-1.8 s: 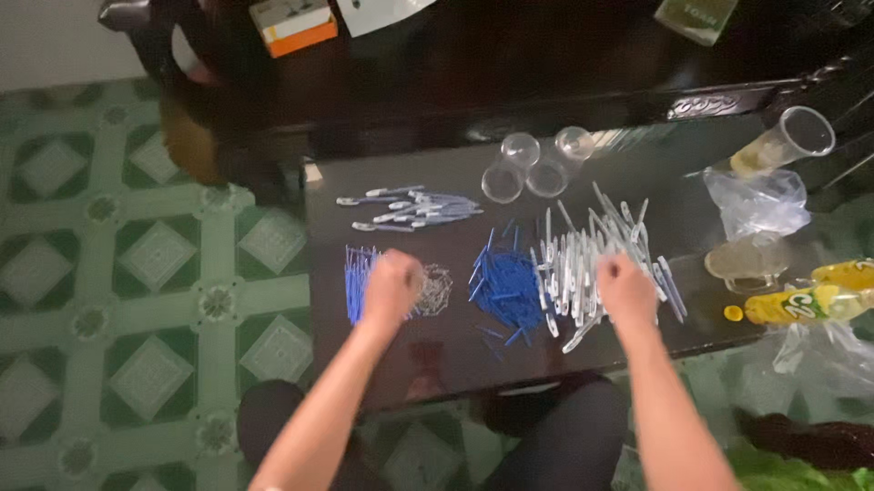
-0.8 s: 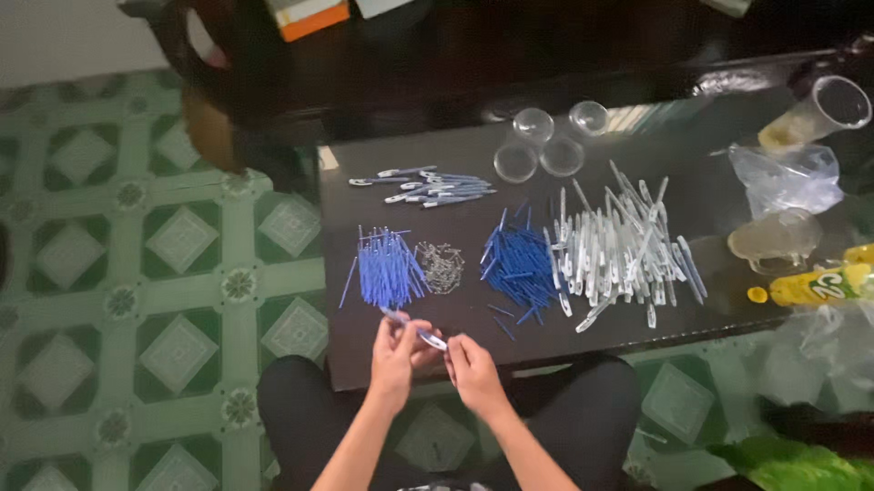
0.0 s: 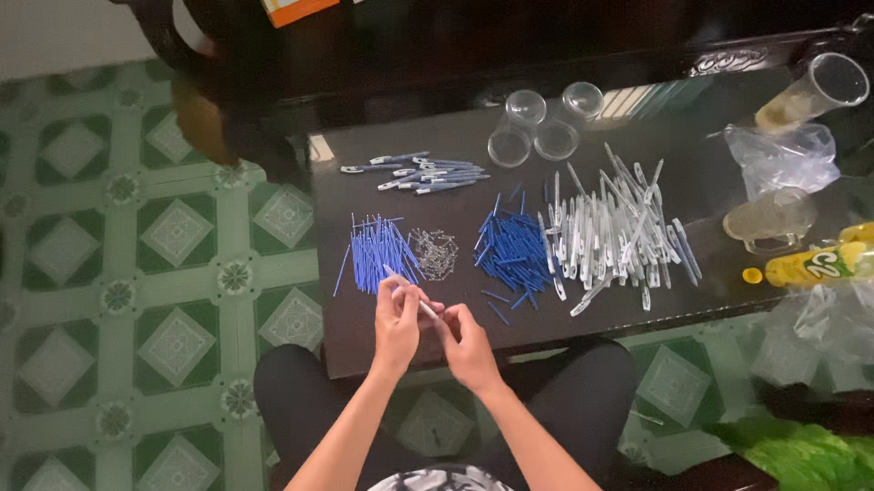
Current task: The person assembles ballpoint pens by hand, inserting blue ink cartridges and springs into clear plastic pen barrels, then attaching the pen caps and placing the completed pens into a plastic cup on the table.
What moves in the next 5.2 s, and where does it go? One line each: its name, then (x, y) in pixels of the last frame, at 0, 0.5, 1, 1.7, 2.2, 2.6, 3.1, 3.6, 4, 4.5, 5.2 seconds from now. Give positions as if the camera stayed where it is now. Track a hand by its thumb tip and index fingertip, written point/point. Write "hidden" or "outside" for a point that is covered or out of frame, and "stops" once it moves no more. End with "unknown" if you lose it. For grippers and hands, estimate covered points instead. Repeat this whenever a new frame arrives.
clear pen barrel: (412, 293) (424, 224) (404, 294) (500, 270) hidden hidden hidden hidden hidden hidden hidden
clear pen barrel: hidden hidden hidden hidden hidden (420, 207) (414, 316) (411, 299) (390, 282) (367, 242) (401, 286)
blue ink cartridge: hidden (475, 309) (425, 313) hidden hidden hidden hidden hidden hidden hidden hidden
blue ink cartridge: hidden hidden hidden hidden hidden hidden hidden hidden (433, 325) (460, 313) (414, 310)
left hand: (413, 289)/(412, 290) (432, 227)/(429, 228) (422, 301)/(427, 307) (489, 296)/(501, 272) (427, 199)/(425, 194) (439, 214)/(439, 213) (418, 316)/(421, 319) (414, 301)/(416, 303) (395, 284)/(397, 284) (375, 241)/(378, 243) (411, 294)/(414, 297)
right hand: (435, 319)/(440, 327) (480, 327)/(469, 336) (428, 316)/(421, 325) (498, 276)/(492, 285) (594, 231)/(595, 236) (484, 267)/(479, 264) (441, 341)/(440, 362) (439, 348)/(434, 351) (443, 336)/(438, 346) (469, 331)/(465, 341) (418, 311)/(408, 315)

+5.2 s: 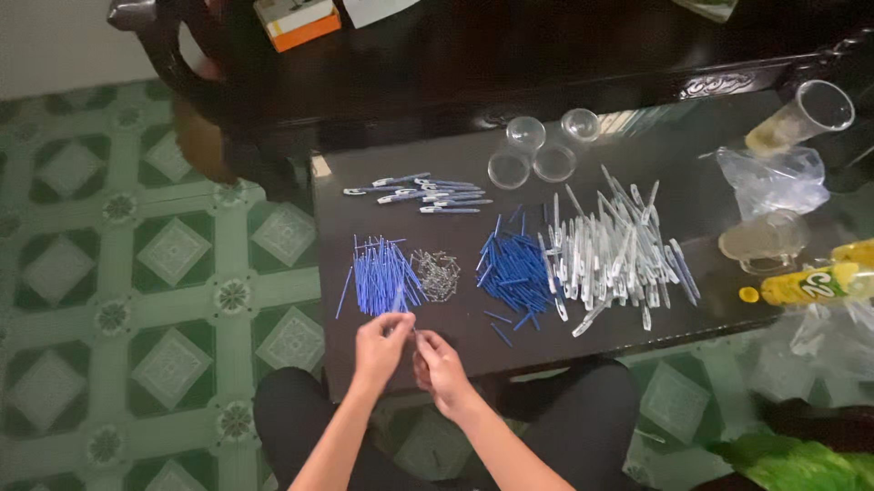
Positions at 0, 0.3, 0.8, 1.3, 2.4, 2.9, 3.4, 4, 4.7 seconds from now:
clear pen barrel: (400, 308) (379, 273) (492, 323) hidden hidden hidden hidden hidden hidden
clear pen barrel: hidden hidden hidden hidden (402, 330) (411, 326) (416, 239) (413, 303) (429, 271)
blue ink cartridge: hidden hidden hidden hidden hidden hidden (464, 315) (427, 333) hidden
left hand: (410, 317)/(413, 319) (395, 275)/(382, 297) (492, 353)/(486, 326) (432, 219)/(436, 212) (421, 340)/(412, 335) (431, 338)/(427, 334) (430, 255)/(426, 250) (426, 317)/(428, 325) (418, 296)/(413, 288)
right hand: (417, 334)/(407, 338) (446, 346)/(433, 348) (494, 317)/(491, 326) (580, 256)/(582, 255) (455, 370)/(455, 380) (445, 359)/(441, 368) (472, 331)/(460, 342) (428, 339)/(420, 341) (461, 315)/(446, 314)

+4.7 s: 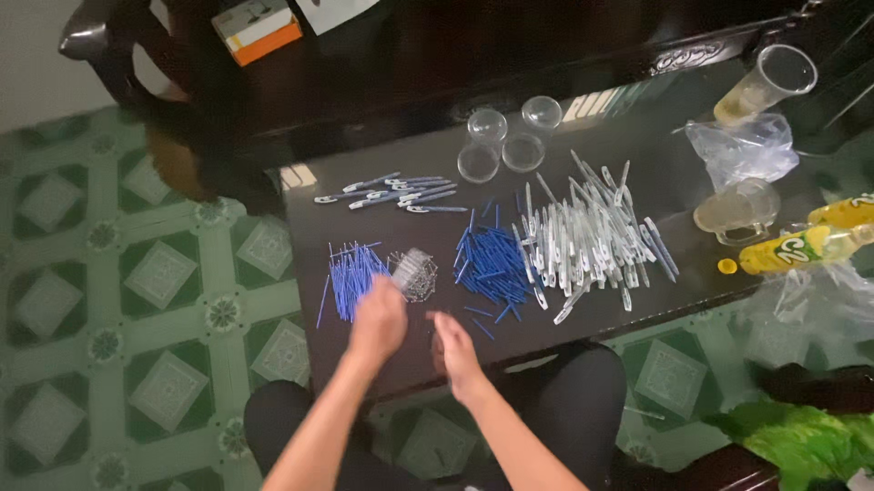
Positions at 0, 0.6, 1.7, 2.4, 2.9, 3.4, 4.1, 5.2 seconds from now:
clear pen barrel: hidden hidden (359, 347) (375, 327) (369, 287) (362, 245) (424, 341) hidden
left hand: (393, 302)/(388, 294) (419, 224)/(420, 216) (377, 355)/(376, 353) (397, 339)/(395, 331) (389, 296)/(387, 294) (380, 258)/(379, 252) (424, 376)/(431, 366) (429, 250)/(427, 238)
right hand: (437, 318)/(424, 317) (578, 235)/(596, 234) (420, 384)/(420, 390) (441, 348)/(456, 359) (435, 333)/(429, 343) (438, 327)/(433, 335) (419, 355)/(416, 355) (457, 283)/(450, 286)

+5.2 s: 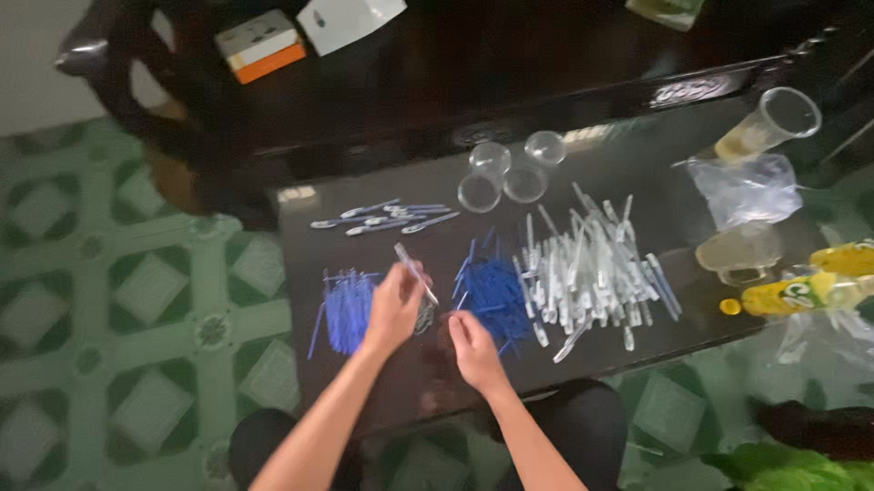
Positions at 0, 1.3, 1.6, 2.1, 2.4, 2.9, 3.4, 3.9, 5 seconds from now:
clear pen barrel: (417, 274) (350, 336) (391, 288) (356, 351) (356, 323) (475, 329) hidden hidden hidden
clear pen barrel: (430, 222) (430, 222) (430, 222) (430, 222) (430, 222) (430, 222) (432, 226) (408, 315) (354, 350)
blue ink cartridge: hidden (405, 377) (448, 364) (385, 369) hidden hidden hidden hidden hidden
left hand: (423, 283)/(422, 271) (356, 336)/(356, 336) (402, 293)/(400, 299) (379, 361)/(382, 357) (378, 330)/(377, 341) (468, 364)/(469, 361) (418, 240)/(414, 235) (424, 337)/(420, 319) (384, 362)/(377, 351)
right hand: (452, 318)/(445, 320) (420, 395)/(411, 402) (453, 382)/(443, 393) (390, 368)/(379, 374) (418, 385)/(407, 391) (472, 333)/(462, 338) (559, 266)/(569, 263) (439, 346)/(433, 364) (430, 407)/(424, 417)

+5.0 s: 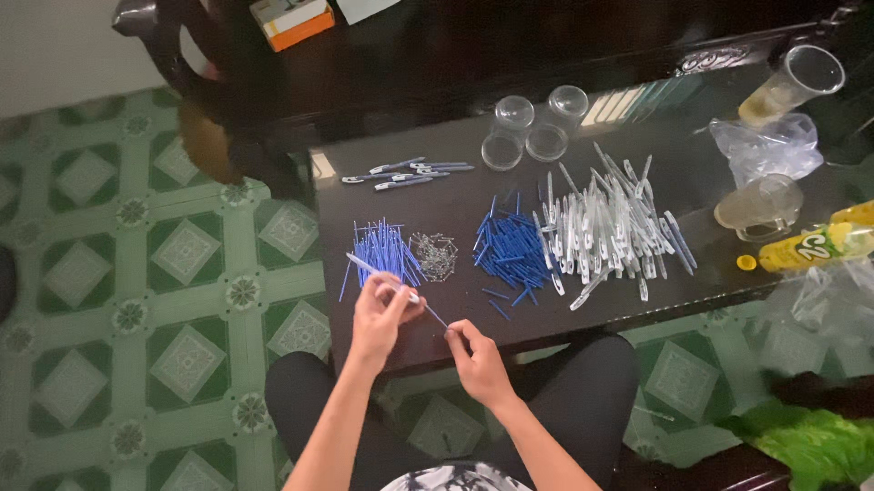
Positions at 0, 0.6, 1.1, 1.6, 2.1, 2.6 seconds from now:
clear pen barrel: (382, 278) (366, 242) (268, 366) (379, 287) (369, 239) hidden
blue ink cartridge: (437, 316) (445, 301) (442, 289) (422, 287) hidden hidden
left hand: (409, 292)/(403, 282) (386, 260)/(395, 262) (328, 335)/(319, 358) (421, 290)/(414, 286) (394, 249)/(383, 267) (439, 246)/(434, 236)
right hand: (451, 334)/(445, 344) (451, 317)/(441, 322) (443, 308)/(438, 317) (433, 310)/(428, 320) (450, 313)/(438, 316) (584, 232)/(589, 241)

